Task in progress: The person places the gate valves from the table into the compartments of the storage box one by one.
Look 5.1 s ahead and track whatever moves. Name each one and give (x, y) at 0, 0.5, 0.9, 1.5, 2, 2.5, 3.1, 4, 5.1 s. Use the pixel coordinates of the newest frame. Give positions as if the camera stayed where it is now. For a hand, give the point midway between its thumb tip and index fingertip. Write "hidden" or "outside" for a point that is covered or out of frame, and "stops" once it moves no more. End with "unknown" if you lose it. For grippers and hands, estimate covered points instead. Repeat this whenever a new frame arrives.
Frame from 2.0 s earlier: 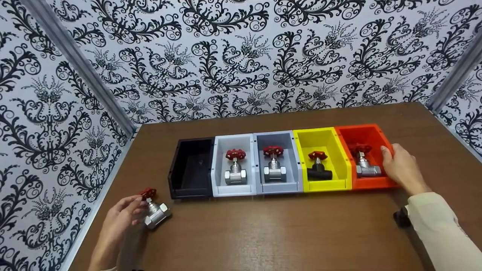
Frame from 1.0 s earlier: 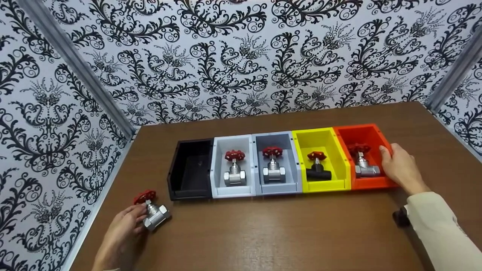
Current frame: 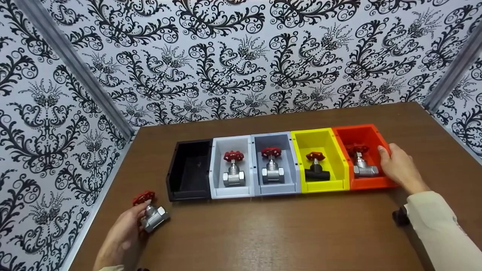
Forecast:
silver gate valve with red handwheel: (151, 211) (149, 210) (148, 211) (144, 212) (140, 209) (138, 204) (142, 192) (159, 179) (180, 169)
left hand: (155, 205) (150, 200) (150, 205) (144, 205) (141, 204) (140, 198) (145, 187) (163, 176) (184, 166)

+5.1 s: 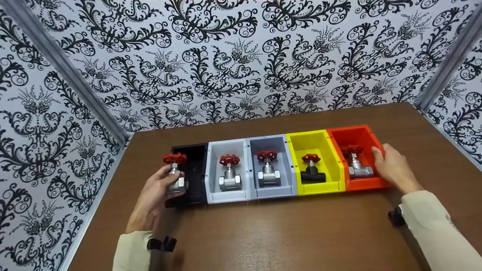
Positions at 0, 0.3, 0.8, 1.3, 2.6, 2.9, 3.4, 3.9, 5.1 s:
silver gate valve with red handwheel: (175, 175) (180, 174) (187, 172) (190, 172) (192, 173) stops
left hand: (179, 171) (183, 170) (192, 168) (194, 168) (198, 170) (198, 170) (199, 172) (197, 170) (194, 172)

